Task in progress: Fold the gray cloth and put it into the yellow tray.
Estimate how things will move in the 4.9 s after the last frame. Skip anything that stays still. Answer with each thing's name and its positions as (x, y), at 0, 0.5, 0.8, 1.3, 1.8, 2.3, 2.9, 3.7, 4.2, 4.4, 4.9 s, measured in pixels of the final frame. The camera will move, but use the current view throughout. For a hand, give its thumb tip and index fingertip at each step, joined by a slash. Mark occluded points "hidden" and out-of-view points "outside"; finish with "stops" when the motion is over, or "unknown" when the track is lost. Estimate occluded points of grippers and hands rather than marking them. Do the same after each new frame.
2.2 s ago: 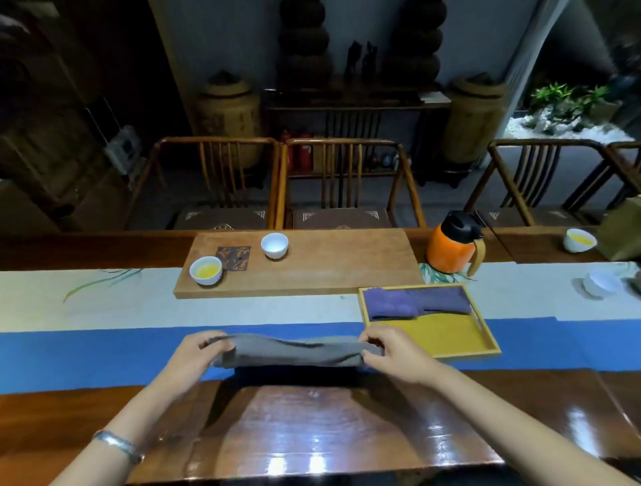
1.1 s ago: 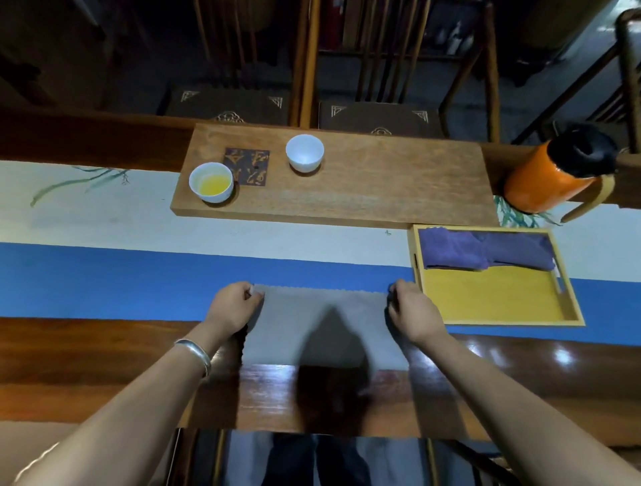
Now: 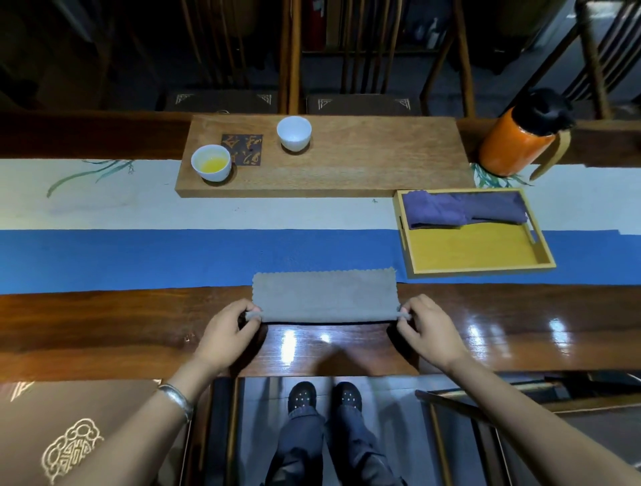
gray cloth with zigzag edges: (325, 298) (322, 284) (321, 284) (323, 281) (324, 279) (367, 278) (372, 284) (422, 259) (502, 230) stops
left hand: (256, 318)/(257, 320) (255, 272)/(253, 277) (258, 269)/(255, 275) (263, 291)/(249, 294) (274, 279)/(264, 282) (349, 261)/(341, 266) (352, 280)/(334, 294) (398, 249)/(403, 247) (474, 227)/(465, 228) (470, 232)/(465, 235) (476, 228)/(468, 239)
right hand: (403, 319)/(407, 321) (389, 263)/(397, 270) (389, 270)/(397, 272) (338, 289)/(341, 280) (317, 293)/(321, 274) (332, 282)/(341, 282) (395, 291)/(387, 298) (446, 271)/(442, 271) (531, 235)/(534, 244) (527, 235)/(533, 243) (529, 228)/(542, 233)

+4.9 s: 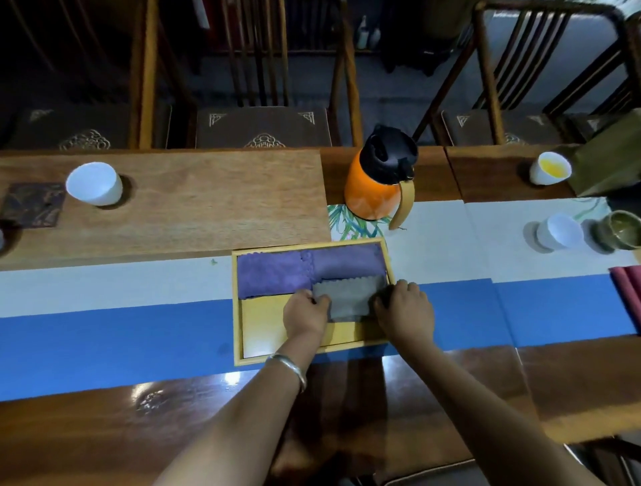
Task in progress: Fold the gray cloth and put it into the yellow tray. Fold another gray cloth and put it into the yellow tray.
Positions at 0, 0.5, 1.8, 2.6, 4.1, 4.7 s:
gray cloth with zigzag edges: hidden hidden outside outside outside (96, 362)
left hand: (324, 293)/(317, 306) (309, 299)/(300, 309) unknown
right hand: (380, 293)/(396, 295) (369, 289)/(379, 283) outside outside outside (56, 386)/(128, 324)

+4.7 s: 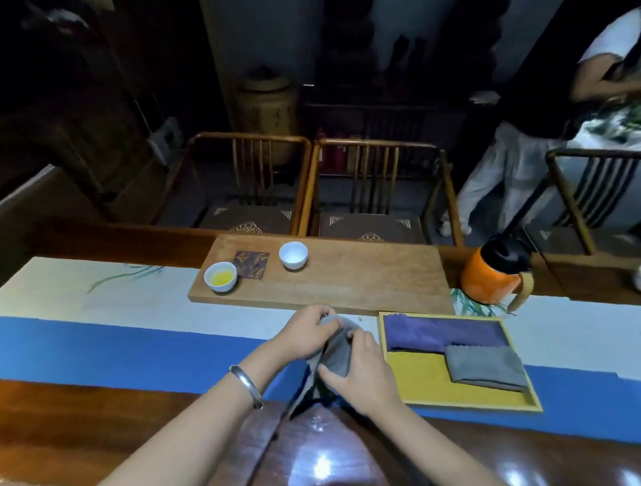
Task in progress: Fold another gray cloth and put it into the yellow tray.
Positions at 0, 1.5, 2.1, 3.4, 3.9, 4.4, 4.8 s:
gray cloth with zigzag edges: (330, 361) (305, 325) (300, 369) (307, 359) (301, 375) stops
left hand: (340, 319)/(331, 331) (255, 306)/(245, 325) (240, 369)/(233, 378) (253, 389)/(256, 374) (240, 395)/(237, 404) (244, 359)/(237, 368) (250, 346)/(243, 353)
right hand: (319, 366)/(346, 340) (367, 347)/(370, 350) (359, 385)/(360, 381) (350, 403)/(362, 387) (363, 408)/(362, 402) (363, 368)/(369, 369) (372, 361)/(372, 361)

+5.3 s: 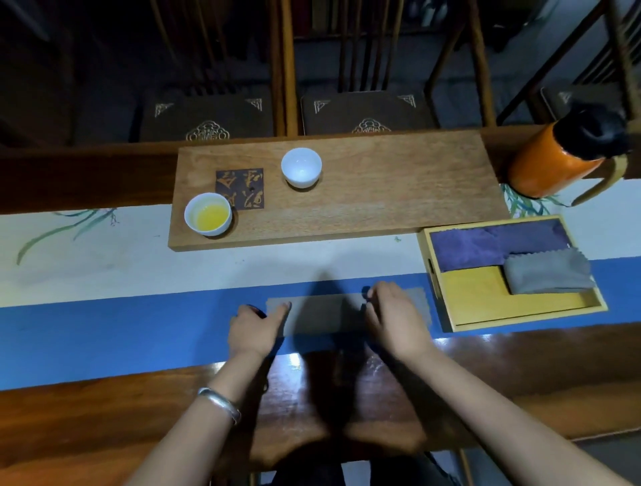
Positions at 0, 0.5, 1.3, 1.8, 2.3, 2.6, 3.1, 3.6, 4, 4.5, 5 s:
gray cloth with zigzag edges: (346, 313) (352, 315) (411, 319) (410, 315) (488, 292) (530, 290) (521, 282) (527, 284) (538, 282) stops
left hand: (285, 304)/(262, 318) (298, 308)/(284, 317) (357, 308)/(344, 323) (387, 300)/(385, 303) (434, 272)/(433, 275) (463, 278)/(452, 282) (456, 280)/(449, 284) (474, 286)/(461, 278) (530, 300)/(525, 281) (540, 293)/(527, 274) (541, 294)/(534, 280)
right hand: (371, 303)/(373, 300) (348, 325)/(347, 307) (408, 323)/(407, 329) (414, 324)/(415, 337) (489, 289)/(488, 288) (521, 288)/(536, 292) (517, 274)/(522, 286) (507, 278)/(522, 285) (561, 303)/(553, 284) (565, 289)/(560, 276) (577, 294)/(563, 275)

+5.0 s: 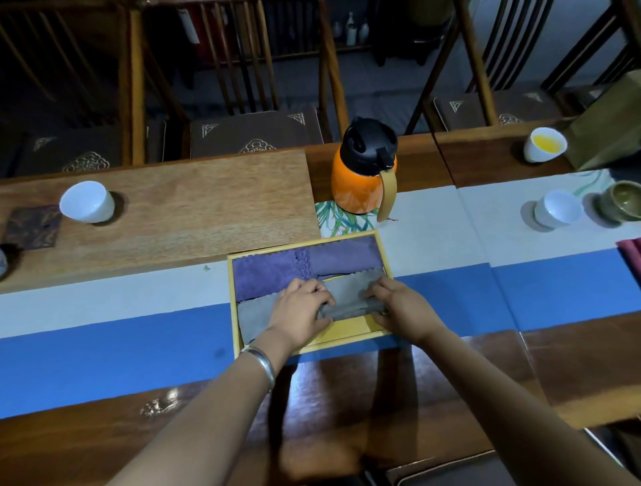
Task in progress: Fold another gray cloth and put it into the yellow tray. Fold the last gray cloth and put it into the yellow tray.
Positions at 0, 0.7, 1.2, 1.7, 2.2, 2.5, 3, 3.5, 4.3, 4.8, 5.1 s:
left hand: (334, 317)/(333, 302) (328, 313)/(334, 288) (298, 313)/(288, 285) outside unknown
right hand: (375, 314)/(364, 295) (366, 297)/(365, 282) (327, 297)/(326, 284) outside unknown

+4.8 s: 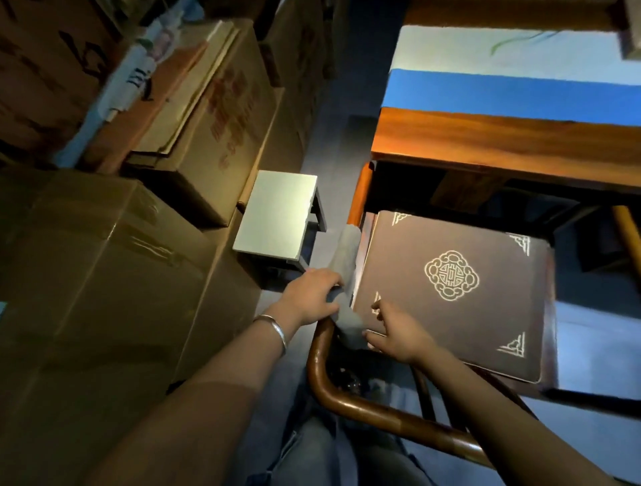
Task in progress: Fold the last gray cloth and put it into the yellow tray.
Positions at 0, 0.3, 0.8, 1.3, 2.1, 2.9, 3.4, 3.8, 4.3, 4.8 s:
gray cloth with zigzag edges: (346, 283) (344, 273) (339, 275) (430, 284) outside outside outside outside outside outside
left hand: (340, 302)/(344, 283) (344, 310)/(350, 296) (323, 293)/(310, 291) (420, 250)/(401, 252) outside outside outside outside outside outside
right hand: (364, 334)/(372, 308) (339, 331)/(344, 309) (356, 320)/(360, 321) (493, 305)/(492, 318) unknown

